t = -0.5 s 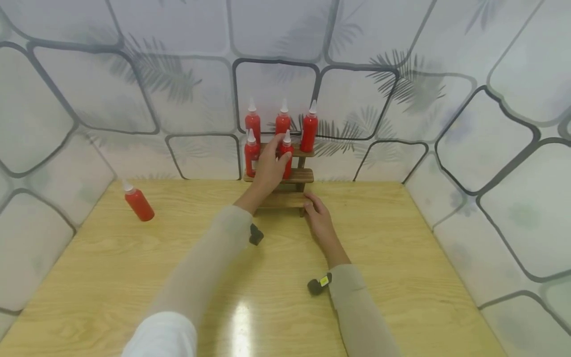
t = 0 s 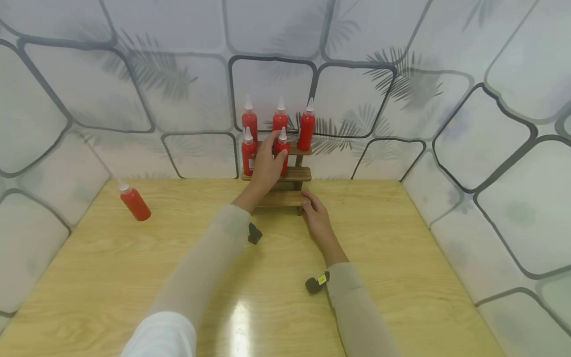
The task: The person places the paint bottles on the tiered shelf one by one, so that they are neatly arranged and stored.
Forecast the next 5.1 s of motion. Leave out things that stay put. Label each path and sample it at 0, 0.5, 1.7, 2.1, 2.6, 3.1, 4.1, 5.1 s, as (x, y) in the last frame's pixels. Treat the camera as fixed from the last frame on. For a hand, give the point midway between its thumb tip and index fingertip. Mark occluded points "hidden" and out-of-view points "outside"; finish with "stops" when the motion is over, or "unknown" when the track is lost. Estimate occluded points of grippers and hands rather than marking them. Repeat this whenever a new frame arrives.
red paint bottle with white nozzle: (134, 202) (134, 202) (134, 202) (134, 202) (133, 202) (135, 201) (169, 203) (238, 205)
left hand: (284, 141) (282, 136) (151, 188) (124, 192) (129, 191) (131, 188) (165, 190) (238, 192)

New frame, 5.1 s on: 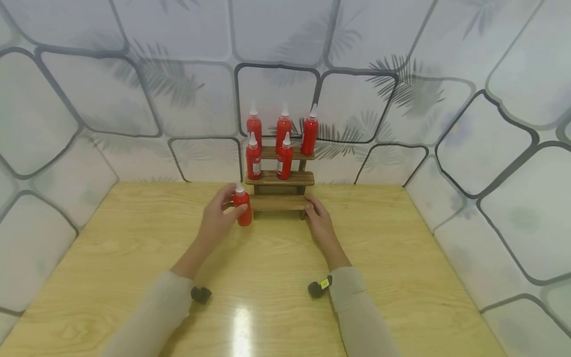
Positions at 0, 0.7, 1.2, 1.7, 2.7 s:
red paint bottle with white nozzle: (243, 207) (276, 197) (301, 180) (310, 168) (311, 160)
left hand: (243, 196) (279, 187) (304, 168) (314, 157) (314, 148)

